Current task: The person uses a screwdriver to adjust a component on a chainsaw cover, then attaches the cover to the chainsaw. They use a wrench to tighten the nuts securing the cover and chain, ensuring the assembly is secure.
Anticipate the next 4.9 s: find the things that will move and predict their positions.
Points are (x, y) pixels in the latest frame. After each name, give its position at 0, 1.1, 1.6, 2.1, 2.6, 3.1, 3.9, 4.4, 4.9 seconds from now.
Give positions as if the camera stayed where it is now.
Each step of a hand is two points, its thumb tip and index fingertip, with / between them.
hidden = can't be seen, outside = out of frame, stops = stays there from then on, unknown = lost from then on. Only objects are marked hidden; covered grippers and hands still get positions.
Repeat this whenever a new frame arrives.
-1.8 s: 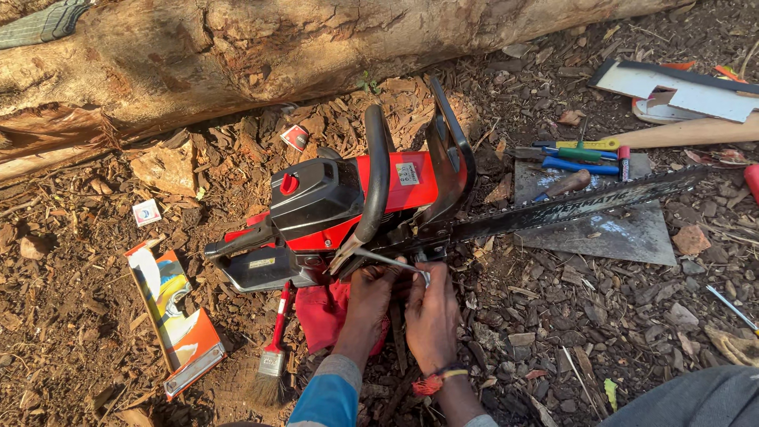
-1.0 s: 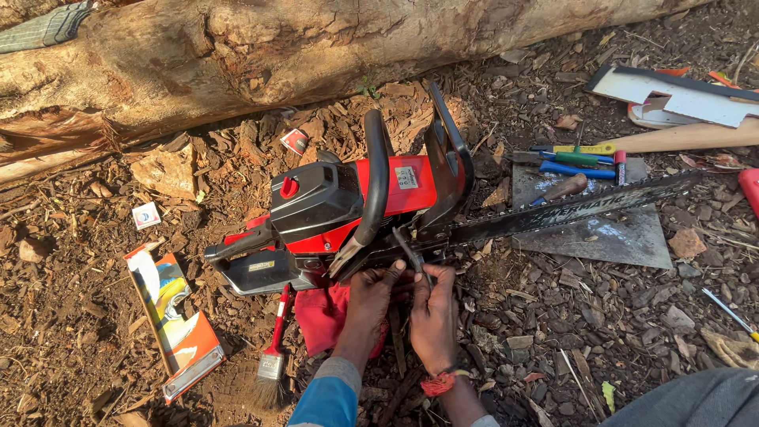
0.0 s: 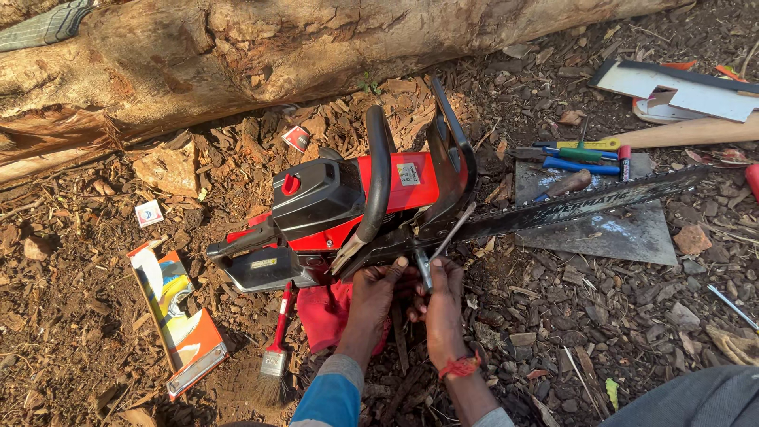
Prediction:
metal T-shaped socket wrench: (435, 254) (417, 256) (431, 255) (403, 268) (442, 256) (438, 274) (446, 260) (404, 270) (401, 269)
right hand: (434, 265)/(425, 272) (423, 269)/(424, 266) (424, 272)/(421, 272) (418, 274)/(430, 265) (428, 263)/(426, 265) (443, 278)/(427, 274) (426, 285)/(438, 267) (413, 295)/(430, 267) (415, 278)/(433, 282)

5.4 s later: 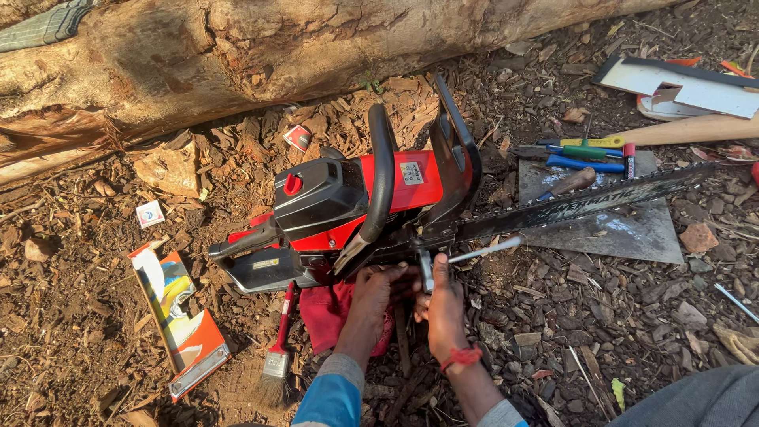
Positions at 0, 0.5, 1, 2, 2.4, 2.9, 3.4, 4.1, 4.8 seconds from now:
metal T-shaped socket wrench: (454, 259) (451, 258) (410, 253) (395, 263) (399, 269) (409, 259) (436, 246) (433, 251) (436, 244)
right hand: (439, 258)/(424, 289) (426, 275)/(428, 268) (426, 268)/(429, 261) (418, 273)/(423, 261) (416, 273)/(430, 266) (418, 268)/(433, 262) (427, 257)/(432, 263) (425, 270)/(433, 268) (424, 260)/(432, 264)

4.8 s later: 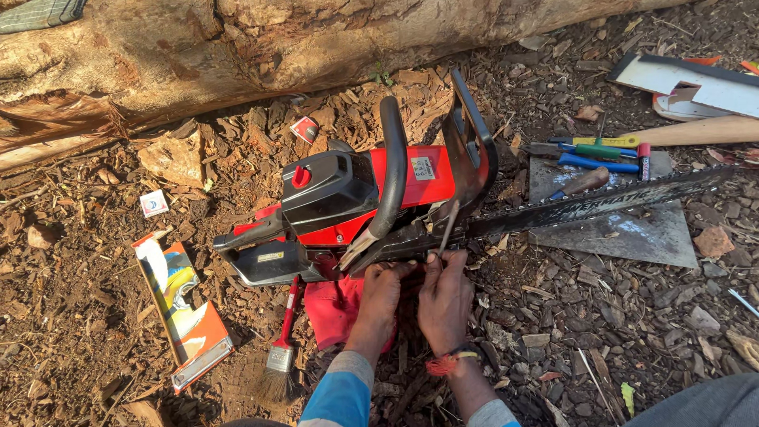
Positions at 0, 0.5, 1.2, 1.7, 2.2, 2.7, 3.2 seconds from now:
metal T-shaped socket wrench: (445, 241) (462, 256) (410, 253) (450, 239) (448, 263) (457, 246) (459, 257)
right hand: (432, 257)/(440, 261) (442, 268)/(439, 270) (425, 272)/(433, 264) (432, 249)/(440, 253) (459, 255)/(442, 261) (438, 262)/(441, 262) (452, 251)/(439, 259)

